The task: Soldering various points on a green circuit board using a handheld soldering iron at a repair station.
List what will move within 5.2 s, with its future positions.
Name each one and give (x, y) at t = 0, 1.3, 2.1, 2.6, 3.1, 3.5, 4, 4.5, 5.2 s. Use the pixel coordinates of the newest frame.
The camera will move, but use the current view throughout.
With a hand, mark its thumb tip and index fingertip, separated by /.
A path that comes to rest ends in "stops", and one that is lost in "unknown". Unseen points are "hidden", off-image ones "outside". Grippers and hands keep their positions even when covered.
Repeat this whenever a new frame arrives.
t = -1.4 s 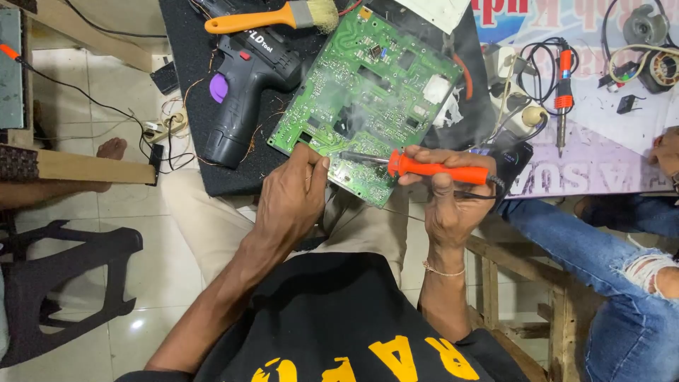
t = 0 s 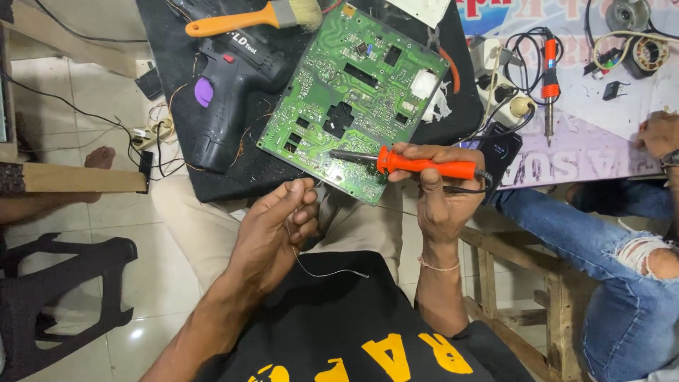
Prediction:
thin silver solder wire: (306, 270) (311, 173) (314, 167) (316, 162) (318, 158) (318, 158) (324, 158) hidden hidden
left hand: (298, 182)/(313, 182) (300, 162)/(307, 156) (306, 165)/(313, 161) (307, 164)/(314, 159) (310, 160)/(317, 154) (316, 158)/(321, 153) (317, 162)/(322, 154) (294, 149)/(300, 132) (299, 95)/(313, 51)

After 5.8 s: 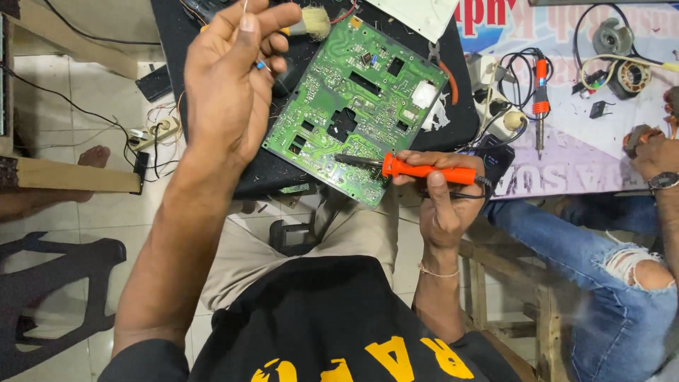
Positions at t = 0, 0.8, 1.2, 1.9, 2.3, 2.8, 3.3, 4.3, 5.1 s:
small blue component with wire leads: (260, 65) (309, 71) (288, 66) (290, 137) (296, 136) (306, 146) (316, 158) (324, 158) (330, 160)
left hand: (253, 18)/(265, 2) (323, 86)/(320, 43) (292, 69)/(293, 24) (296, 138)/(308, 104) (298, 133)/(306, 125) (303, 147)/(320, 141) (309, 156)/(317, 140) (319, 158)/(327, 153) (325, 160)/(328, 159)

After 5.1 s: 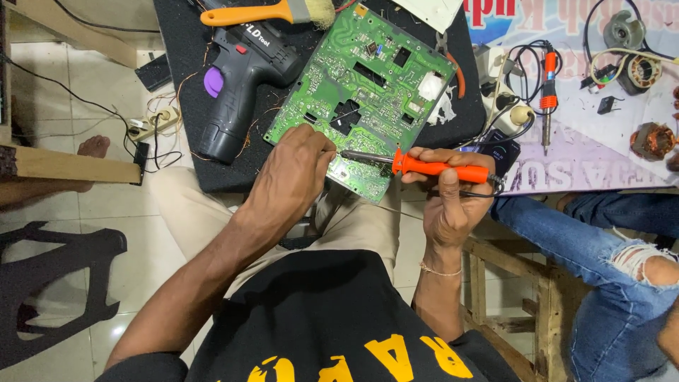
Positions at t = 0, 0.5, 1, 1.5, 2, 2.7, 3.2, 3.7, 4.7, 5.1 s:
small blue component with wire leads: (334, 153) (334, 153) (334, 153) (327, 147) (271, 146) (297, 142) (311, 150) (319, 155) (316, 147) (314, 150)
left hand: (329, 153)/(332, 151) (329, 153)/(331, 153) (331, 153)/(331, 151) (321, 142)/(326, 144) (296, 146)/(310, 125) (297, 146)/(307, 128) (308, 149)/(315, 137) (316, 155)/(319, 145) (310, 147)/(314, 137) (311, 152)/(311, 140)
right hand: (451, 170)/(452, 162) (451, 168)/(453, 161) (451, 168)/(452, 160) (451, 169)/(454, 161) (451, 167)/(453, 159) (452, 166)/(454, 158) (453, 163)/(454, 155) (454, 162)/(455, 154) stops

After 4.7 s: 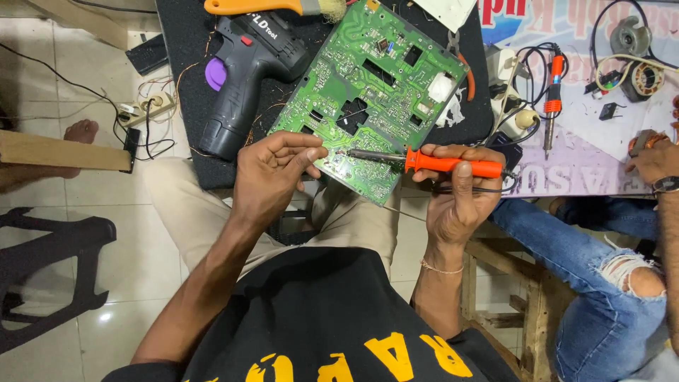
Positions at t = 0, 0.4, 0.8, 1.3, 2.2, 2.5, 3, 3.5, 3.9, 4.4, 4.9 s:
small blue component with wire leads: (324, 150) (322, 153) (311, 149) (308, 145) (306, 145) (307, 143) (307, 143) (308, 145) (316, 148) (312, 150) (306, 145)
left hand: (317, 149)/(322, 138) (319, 155)/(319, 141) (314, 154)/(317, 138) (310, 149)/(315, 135) (311, 148)/(312, 137) (310, 146)/(314, 135) (311, 145)/(314, 134) (310, 150)/(312, 135) (315, 152)/(315, 141) (316, 155)/(315, 140) (303, 147)/(307, 135)
right hand: (467, 162)/(467, 155) (465, 166)/(467, 158) (466, 166)/(467, 158) (466, 166)/(467, 157) (467, 163)/(468, 156) (467, 160)/(468, 151) (469, 158)/(470, 149) (471, 164)/(472, 157) (474, 164)/(473, 156) (480, 166)/(479, 159) (483, 168)/(482, 160)

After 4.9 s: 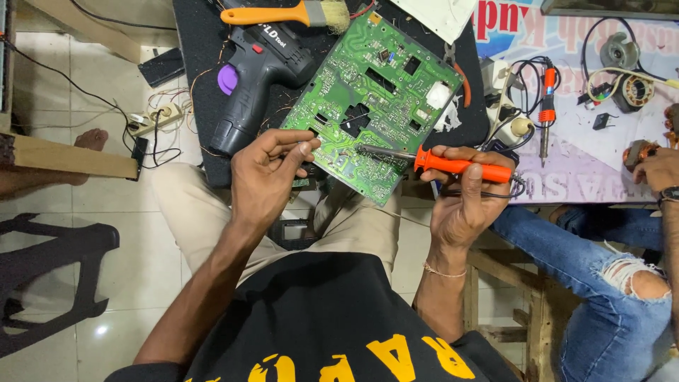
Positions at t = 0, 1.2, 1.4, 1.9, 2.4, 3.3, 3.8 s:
orange-handled soldering iron: (438, 163) (457, 170) (462, 174) (468, 173) (470, 166) (460, 167) (452, 167)
small blue component with wire leads: (311, 142) (365, 117) (367, 114) (356, 114) (318, 163) (304, 168) (301, 170)
left hand: (308, 144)/(312, 134) (357, 119)/(366, 113) (364, 119)/(364, 113) (351, 120)/(350, 119) (311, 162)/(316, 163) (296, 167)/(300, 169) (294, 170)/(298, 172)
right hand: (478, 164)/(477, 157) (499, 177)/(499, 169) (505, 180)/(503, 172) (510, 179)/(509, 172) (512, 173)/(514, 167) (500, 172)/(502, 166) (491, 171)/(494, 164)

